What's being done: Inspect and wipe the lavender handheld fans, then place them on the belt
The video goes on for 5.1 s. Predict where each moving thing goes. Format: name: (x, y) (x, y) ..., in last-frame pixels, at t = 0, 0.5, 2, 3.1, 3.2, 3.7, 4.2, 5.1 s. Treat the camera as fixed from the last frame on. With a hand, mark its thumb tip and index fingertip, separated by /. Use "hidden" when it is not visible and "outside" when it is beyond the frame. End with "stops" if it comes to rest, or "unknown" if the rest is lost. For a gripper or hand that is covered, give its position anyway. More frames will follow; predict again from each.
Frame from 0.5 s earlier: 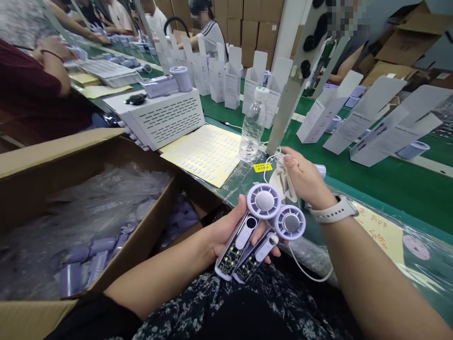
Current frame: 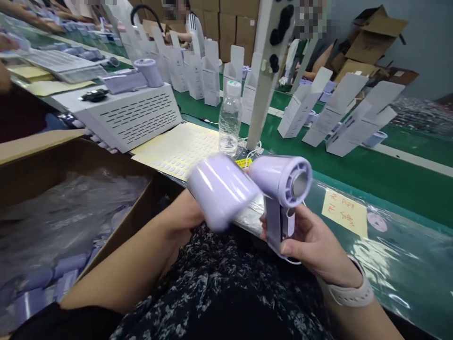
lavender handheld fan: (241, 208) (258, 193) (248, 191) (260, 205) (262, 206) (280, 221) (265, 207) (279, 217)
lavender handheld fan: (281, 196) (305, 211) (303, 212) (307, 212) (309, 213) (318, 230) (312, 227) (313, 231)
right hand: (266, 238)/(263, 207) (302, 226)/(292, 212) (298, 217)/(287, 216) (306, 225)/(292, 218) (307, 226)/(293, 217) (339, 222)/(301, 213) (321, 213)/(303, 224) (319, 215)/(306, 208)

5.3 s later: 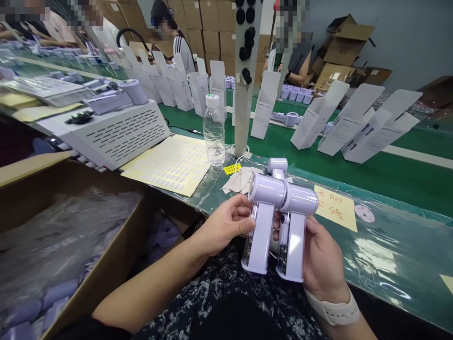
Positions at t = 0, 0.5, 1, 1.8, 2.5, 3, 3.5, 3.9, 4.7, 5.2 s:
lavender handheld fan: (262, 221) (254, 261) (227, 200) (274, 259) (242, 211) (253, 223) (179, 242) (166, 214) (211, 239) (229, 237)
lavender handheld fan: (295, 229) (336, 246) (450, 294) (319, 247) (261, 228) (282, 223) (210, 218) (193, 199) (238, 224) (244, 200)
off-white wiping cloth: (239, 181) (239, 181) (239, 181) (239, 181) (239, 181) (239, 181) (239, 181) (229, 183) (270, 186) (260, 200)
left hand: (262, 222)/(259, 208) (259, 256)/(267, 238) (235, 216)/(215, 152) (270, 260)/(289, 250) (226, 184)/(267, 188) (230, 218)/(244, 182) (149, 228)/(215, 226) (140, 203)/(193, 189) (191, 245)/(246, 224) (229, 284)/(245, 185)

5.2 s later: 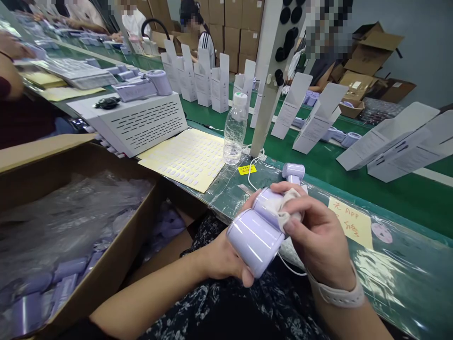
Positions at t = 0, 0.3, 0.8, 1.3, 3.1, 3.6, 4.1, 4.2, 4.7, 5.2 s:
lavender handheld fan: (253, 242) (252, 246) (250, 251) (245, 224) hidden hidden hidden hidden hidden hidden
lavender handheld fan: (270, 205) (268, 206) (265, 209) (256, 189) hidden hidden hidden hidden hidden hidden
lavender handheld fan: (294, 174) (294, 174) (294, 174) (294, 174) hidden (294, 180) (317, 196) (315, 204) (302, 195) (283, 195)
lavender handheld fan: hidden hidden hidden hidden hidden hidden (221, 176) (256, 192) (269, 196) (264, 194)
off-white wiping cloth: (290, 208) (288, 202) (281, 186) (276, 232) (258, 169) stops
right hand: (283, 218)/(285, 208) (286, 203)/(276, 187) (278, 180)/(266, 187) (265, 236)/(247, 213) unknown

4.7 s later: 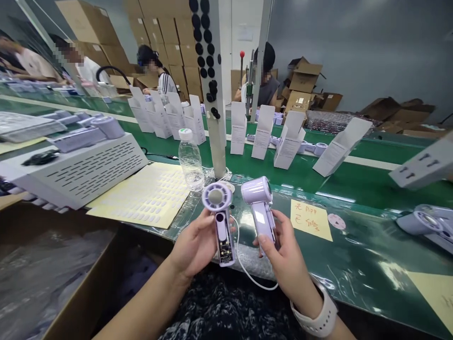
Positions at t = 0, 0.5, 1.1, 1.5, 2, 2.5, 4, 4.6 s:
lavender handheld fan: (260, 208) (234, 214) (202, 196) (193, 202) (199, 205) (226, 193) (270, 221) (267, 222)
lavender handheld fan: (221, 219) (215, 219) (186, 206) (178, 216) (177, 230) (213, 239) (227, 223) (227, 220)
white charging cable: (258, 285) (258, 285) (228, 295) (222, 296) (233, 316) (262, 283) stops
left hand: (221, 213)/(225, 208) (200, 208)/(228, 217) (158, 195)/(204, 207) (140, 209)/(193, 214) (133, 237)/(199, 229) (199, 246)/(213, 215) (235, 238)/(239, 221) (234, 230)/(236, 221)
right hand: (262, 231)/(270, 212) (259, 215)/(264, 223) (218, 250)/(222, 267) (213, 253)/(214, 271) (224, 241)/(225, 266) (236, 235)/(235, 209) (266, 233)/(261, 231) (263, 229)/(259, 229)

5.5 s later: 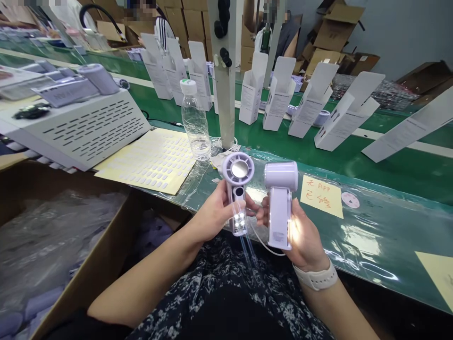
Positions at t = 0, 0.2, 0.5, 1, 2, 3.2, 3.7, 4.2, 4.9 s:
lavender handheld fan: (280, 203) (277, 206) (283, 212) (300, 210) (293, 212) (390, 273) (293, 263) hidden hidden
lavender handheld fan: (239, 191) (242, 199) (245, 206) (256, 199) (255, 203) (207, 198) (250, 205) (232, 217) (208, 235)
left hand: (249, 203)/(242, 190) (245, 199)/(243, 188) (237, 197)/(243, 190) (254, 193)/(269, 197) (255, 201)/(256, 190) (223, 196)/(193, 152) (271, 238)/(245, 185) (255, 210)/(254, 194) (218, 219)/(213, 181)
right hand: (292, 194)/(266, 205) (287, 198)/(270, 198) (292, 199)/(274, 197) (310, 193)/(287, 206) (297, 195)/(284, 189) (412, 307)/(357, 196) (275, 260)/(269, 236) unknown

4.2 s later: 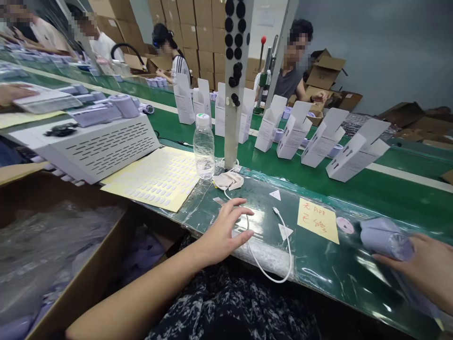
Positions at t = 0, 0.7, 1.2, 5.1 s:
lavender handheld fan: (252, 237) (241, 259) (246, 261) (240, 212)
left hand: (256, 231)/(256, 216) (225, 239)/(221, 202) (231, 230)/(227, 200) unknown

